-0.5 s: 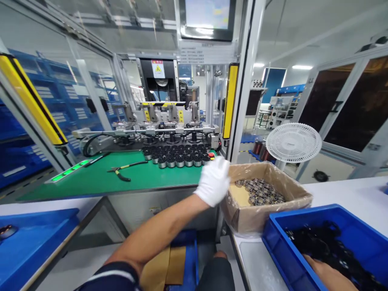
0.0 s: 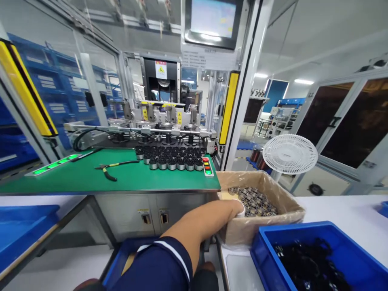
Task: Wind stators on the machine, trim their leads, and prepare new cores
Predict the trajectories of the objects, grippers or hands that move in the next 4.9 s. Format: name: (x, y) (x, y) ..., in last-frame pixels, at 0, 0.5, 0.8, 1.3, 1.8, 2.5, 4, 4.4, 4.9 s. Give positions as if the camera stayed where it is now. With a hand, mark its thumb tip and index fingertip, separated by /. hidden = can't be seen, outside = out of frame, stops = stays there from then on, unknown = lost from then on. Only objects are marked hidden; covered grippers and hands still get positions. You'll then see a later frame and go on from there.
steel stator core: hidden hidden (256, 224) outside outside outside outside outside (258, 290)
black plastic insulator cap: hidden hidden (296, 268) outside outside outside outside outside (250, 282)
black plastic insulator cap: hidden hidden hidden hidden hidden hidden (320, 271) outside outside

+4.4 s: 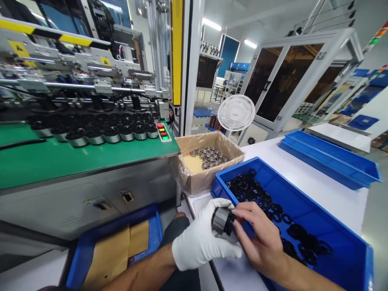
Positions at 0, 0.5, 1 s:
steel stator core: (221, 219) (214, 214) (213, 215)
black plastic insulator cap: (215, 217) (208, 212) (208, 213)
black plastic insulator cap: (230, 223) (222, 220) (221, 219)
left hand: (241, 252)/(229, 206) (235, 239)/(223, 201) (230, 234)/(222, 202)

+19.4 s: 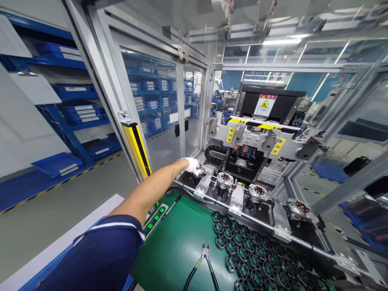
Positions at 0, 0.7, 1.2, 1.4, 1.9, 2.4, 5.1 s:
copper-wound stator: hidden (198, 167) (196, 165) (190, 178) (163, 252) (178, 236) (178, 235)
copper-wound stator: (225, 178) (225, 178) (223, 178) (223, 178) (229, 173) (187, 241) (188, 240)
copper-wound stator: (258, 191) (258, 191) (258, 191) (258, 191) (258, 191) (258, 191) (147, 265)

